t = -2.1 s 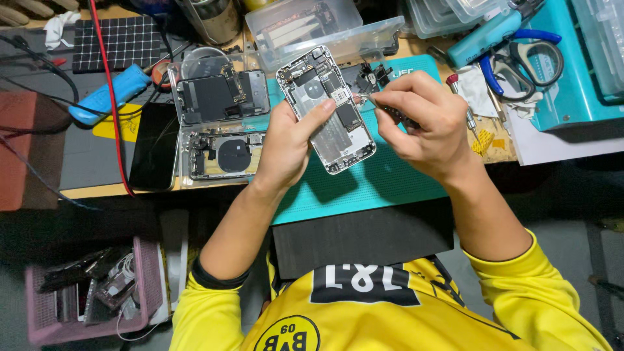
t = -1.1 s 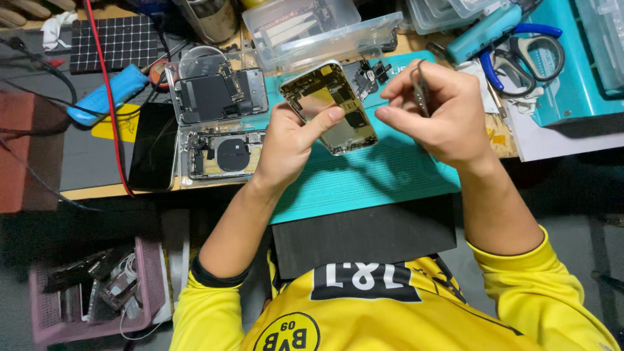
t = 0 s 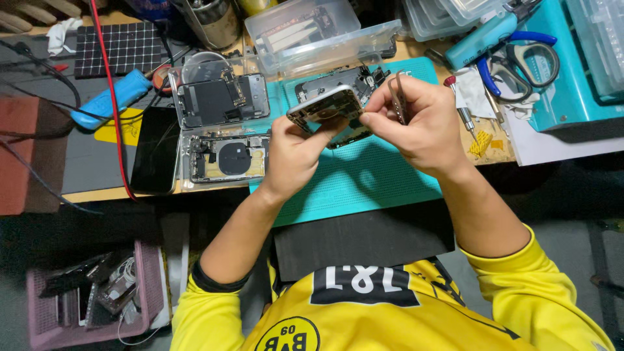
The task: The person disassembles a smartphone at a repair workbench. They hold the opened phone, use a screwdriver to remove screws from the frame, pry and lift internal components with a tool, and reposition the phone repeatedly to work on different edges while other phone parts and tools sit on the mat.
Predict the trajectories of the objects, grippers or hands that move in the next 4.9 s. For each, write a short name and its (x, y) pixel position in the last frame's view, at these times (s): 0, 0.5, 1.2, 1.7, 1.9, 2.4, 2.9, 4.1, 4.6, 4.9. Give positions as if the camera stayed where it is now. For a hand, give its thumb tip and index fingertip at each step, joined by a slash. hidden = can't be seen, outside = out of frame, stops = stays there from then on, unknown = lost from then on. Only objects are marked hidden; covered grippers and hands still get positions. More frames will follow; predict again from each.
opened silver smartphone housing: (331, 113) (331, 114) (333, 121) (330, 120) (331, 122) (332, 123) (317, 106) stops
curved metal tweezers: (399, 101) (397, 102) (389, 100) (402, 103) (400, 103) (397, 103) (393, 111) (380, 119) stops
left hand: (339, 127)/(344, 109) (337, 129)/(345, 108) (341, 129)/(348, 123) (338, 124)/(346, 121) (339, 126)/(348, 124) (343, 125)/(350, 121) (324, 102)/(332, 101) (330, 106)/(329, 97) stops
right hand: (365, 118)/(374, 114) (364, 120)/(373, 115) (367, 127)/(375, 122) (369, 115)/(368, 110) (369, 117)/(369, 113) (369, 116)/(371, 114) (373, 109)/(372, 92) (360, 110)/(366, 106) stops

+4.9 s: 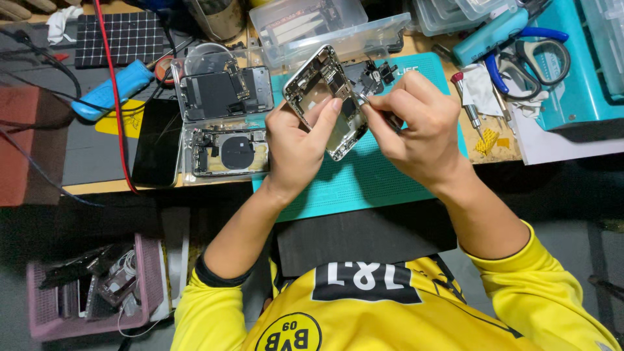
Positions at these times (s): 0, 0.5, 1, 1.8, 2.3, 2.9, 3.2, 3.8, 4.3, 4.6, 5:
opened silver smartphone housing: (327, 102) (327, 102) (323, 103) (343, 111) (362, 110) (280, 111) (269, 111) (314, 94) (333, 85) stops
curved metal tweezers: (387, 115) (387, 115) (389, 120) (423, 92) (436, 91) (430, 63) (366, 73) (390, 81) (418, 88) (396, 106) (373, 97)
left hand: (337, 105)/(333, 91) (337, 104)/(335, 90) (333, 106)/(337, 94) (353, 113)/(360, 104) (372, 109)/(377, 101) (282, 105)/(285, 95) (270, 107)/(274, 96) (313, 96)/(319, 84) (333, 92)/(343, 87) (332, 92)/(340, 87) (341, 97)/(343, 89)
right hand: (368, 104)/(373, 102) (367, 105)/(374, 104) (367, 111)/(372, 105) (383, 113)/(381, 109) (394, 102)/(396, 108) (394, 76)/(396, 77) (354, 94)/(357, 87) (373, 87)/(377, 84) (401, 92)/(400, 63) (383, 105)/(379, 77) (372, 110)/(369, 86)

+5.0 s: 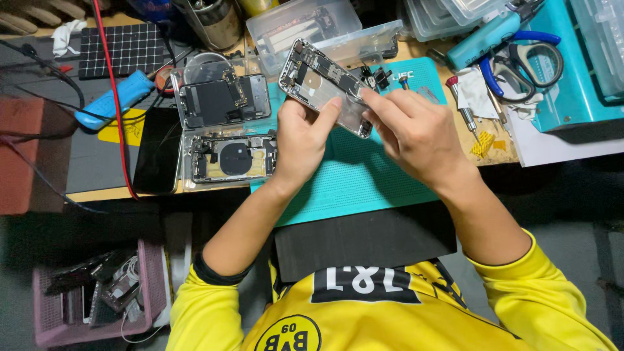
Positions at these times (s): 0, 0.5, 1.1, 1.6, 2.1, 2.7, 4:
opened silver smartphone housing: (329, 88) (326, 93) (324, 96) (337, 118) (342, 125) stops
curved metal tweezers: (369, 102) (364, 103) (363, 104) (380, 95) (377, 101) (375, 101) (368, 102)
left hand: (337, 103)/(339, 94) (332, 103)/(331, 78) (324, 96)/(329, 78) (336, 105)/(342, 100) (344, 112)/(350, 108) stops
right hand: (368, 114)/(363, 92) (368, 108)/(366, 92) (368, 111)/(368, 97) (369, 99)/(365, 79) (371, 102)/(375, 94) (367, 103)/(373, 94) (366, 104)/(374, 96)

